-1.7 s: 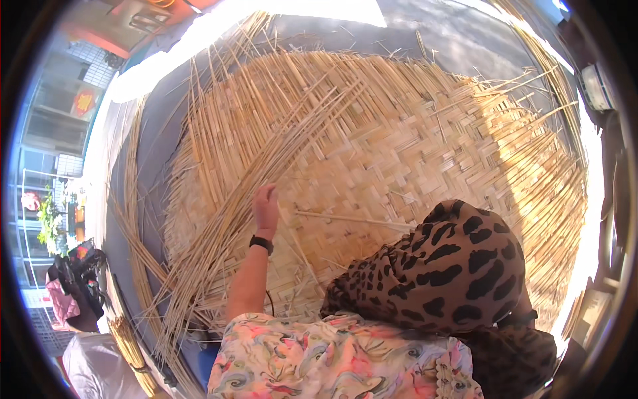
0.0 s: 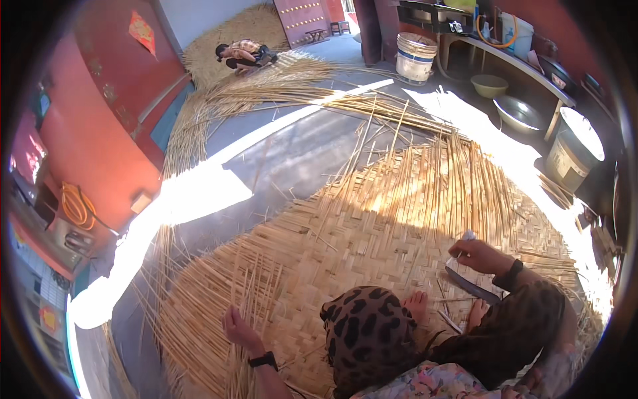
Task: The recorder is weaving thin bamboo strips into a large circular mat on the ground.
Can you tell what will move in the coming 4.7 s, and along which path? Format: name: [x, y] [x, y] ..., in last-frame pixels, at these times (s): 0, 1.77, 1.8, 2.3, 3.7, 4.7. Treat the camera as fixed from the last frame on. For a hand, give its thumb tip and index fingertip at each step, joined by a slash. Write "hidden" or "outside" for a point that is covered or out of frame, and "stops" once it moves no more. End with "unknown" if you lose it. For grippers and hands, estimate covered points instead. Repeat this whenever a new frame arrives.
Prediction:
long thin bamboo strip: [234, 294] [468, 192] [464, 197] [466, 231] hidden [432, 231]
left hand: [237, 305]/[234, 301] [493, 207]/[491, 207] [488, 212]/[485, 212] [443, 212]/[448, 215] [472, 210]/[474, 213] [403, 229]/[406, 231]
right hand: [460, 256]/[454, 250] [511, 211]/[513, 211] [506, 217]/[509, 216] [501, 236]/[502, 236] [495, 228]/[491, 232] [503, 250]/[503, 248]

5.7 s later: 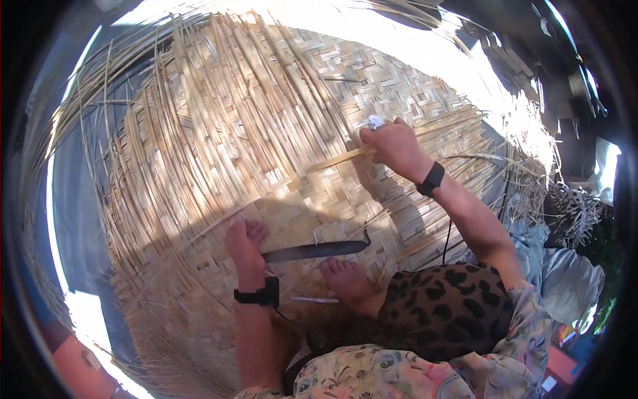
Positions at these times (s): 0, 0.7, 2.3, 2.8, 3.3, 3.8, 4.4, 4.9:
long thin bamboo strip: [261, 199] [230, 146] [230, 214] [230, 214] [180, 249] [211, 214] [205, 231] [206, 251]
left hand: [250, 212]/[247, 210] [278, 157]/[301, 165] [351, 168]/[329, 143] [324, 231]/[326, 202] [109, 377]/[101, 370] [197, 204]/[201, 199] [216, 202]/[214, 196] [216, 206]/[215, 199]
right hand: [378, 148]/[378, 144] [304, 124]/[306, 120] [377, 120]/[372, 109] [450, 127]/[450, 117] [237, 208]/[232, 208] [249, 216]/[247, 212] [323, 274]/[314, 268] [248, 211]/[246, 207]

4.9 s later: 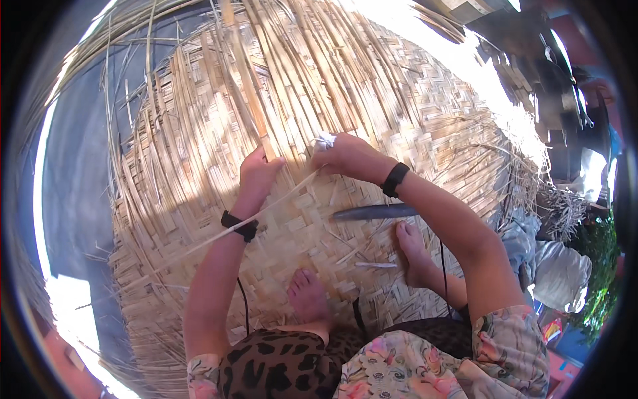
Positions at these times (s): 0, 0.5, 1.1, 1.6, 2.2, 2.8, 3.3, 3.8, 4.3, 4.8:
long thin bamboo strip: [254, 216] [306, 78] [321, 85] [200, 201] [197, 227] hidden hidden [180, 219] [184, 286] [219, 122]
left hand: [285, 161]/[277, 156] [288, 160]/[283, 144] [270, 153]/[271, 149] [265, 185]/[259, 182] [210, 200]/[214, 196] [231, 173]/[237, 169] [238, 203]/[236, 179] [171, 226]/[167, 217] [174, 204]/[180, 196] [188, 202]/[188, 188]
right hand: [324, 168]/[321, 164] [316, 137]/[320, 137] [322, 123]/[313, 122] [310, 150]/[303, 150] [268, 188]/[263, 185] [280, 196]/[282, 187] [263, 183]/[257, 177] [270, 209]/[256, 194] [222, 212]/[222, 209] [214, 198]/[216, 194]

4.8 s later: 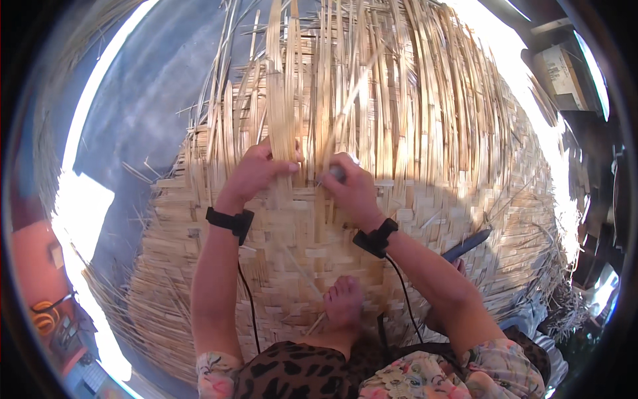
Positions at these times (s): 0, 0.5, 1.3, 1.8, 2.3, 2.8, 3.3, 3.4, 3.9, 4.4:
long thin bamboo strip: [349, 102] [249, 134] [251, 264] [220, 228] [193, 194] [238, 219] hidden hidden hidden hidden
left hand: [296, 166]/[295, 151] [264, 181]/[268, 176] [229, 168]/[233, 162] [250, 174]/[249, 158] [221, 182]/[216, 171] [195, 162]/[197, 160] [208, 174]/[213, 164] [205, 176]/[208, 164] [159, 199]/[159, 202] [233, 230]/[224, 235]
right hand: [324, 174]/[326, 170] [325, 174]/[315, 166] [287, 199]/[280, 196] [278, 190]/[274, 182] [271, 174]/[263, 165] [233, 198]/[225, 192] [224, 178]/[227, 172] [221, 180]/[224, 174] [297, 158]/[287, 153] [360, 257]/[349, 255]

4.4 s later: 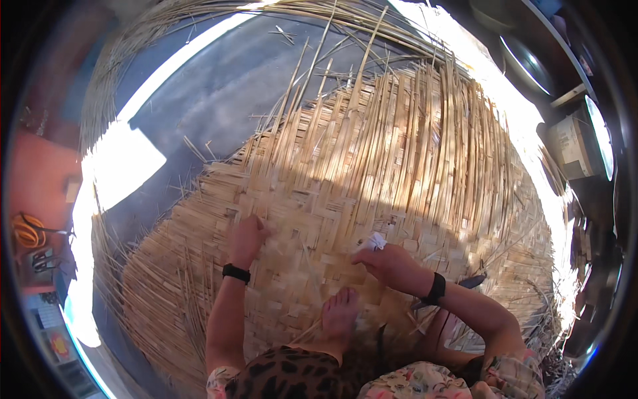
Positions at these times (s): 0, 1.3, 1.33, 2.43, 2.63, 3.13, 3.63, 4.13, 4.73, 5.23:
bundle of long bamboo strips: hidden outside outside outside outside outside [533, 313] [412, 159] [428, 189] [580, 245]
left hand: [263, 225]/[254, 227] [472, 334]/[485, 329] [460, 336]/[471, 331] [454, 322]/[459, 318] [452, 328]/[457, 322] [501, 331]/[505, 323] [550, 354]/[554, 348] [279, 69]/[276, 62] [118, 172]/[151, 126] [238, 136]/[263, 114]
right hand: [368, 265]/[359, 262] outside outside outside outside outside [572, 350]/[593, 291] [482, 358]/[478, 330] [465, 349]/[468, 335] unknown

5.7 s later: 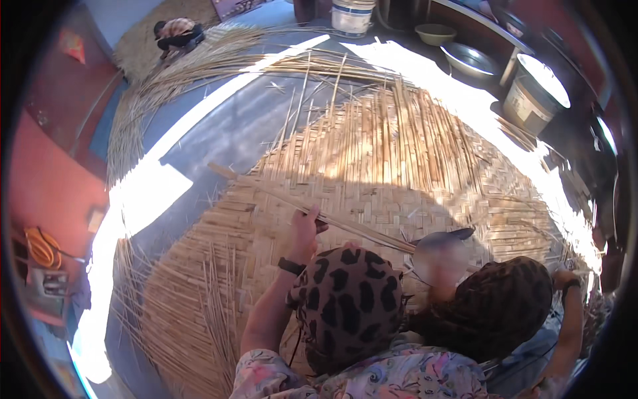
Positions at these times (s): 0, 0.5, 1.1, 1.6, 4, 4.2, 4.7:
bundle of long bamboo strips: [364, 232] [300, 231] stops
long thin bamboo strip: hidden hidden hidden [237, 358] [384, 121] [412, 143] [448, 175]
left hand: [316, 204]/[316, 204] [268, 293]/[268, 289] [236, 350]/[231, 348] [247, 354]/[246, 354] [170, 83]/[180, 90] [183, 65]/[195, 71] [275, 77]/[296, 81]
right hand: [529, 258]/[524, 253] [460, 208]/[451, 203] [450, 235]/[443, 231] [451, 237]/[445, 234] [347, 56]/[364, 9] [443, 50]/[468, 32] [438, 245]/[437, 236]

